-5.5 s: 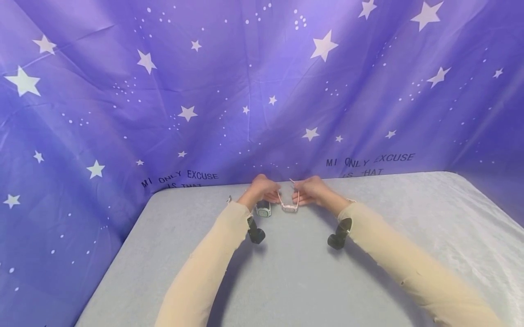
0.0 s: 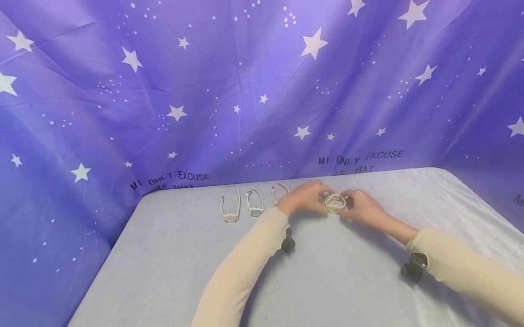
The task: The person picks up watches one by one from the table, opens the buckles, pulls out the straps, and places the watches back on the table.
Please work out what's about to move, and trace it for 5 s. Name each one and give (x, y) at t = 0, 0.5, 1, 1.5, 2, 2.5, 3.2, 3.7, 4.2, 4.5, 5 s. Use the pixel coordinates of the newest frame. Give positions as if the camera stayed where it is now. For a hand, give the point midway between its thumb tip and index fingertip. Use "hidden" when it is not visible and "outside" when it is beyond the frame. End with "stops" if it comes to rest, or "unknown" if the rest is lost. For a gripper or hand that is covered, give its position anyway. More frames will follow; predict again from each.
cream white watch: (335, 203) (329, 194) (312, 178) (298, 173) (293, 176) (293, 178) stops
left hand: (336, 205) (332, 198) (313, 181) (297, 176) (291, 179) stops
right hand: (346, 208) (337, 198) (325, 179) (311, 175) (303, 178) (302, 180) (303, 175) stops

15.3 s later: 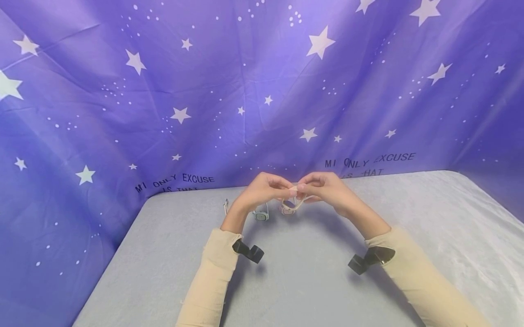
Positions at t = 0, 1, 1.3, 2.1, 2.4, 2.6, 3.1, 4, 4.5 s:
right hand: (302, 189) (307, 182) (308, 181) stops

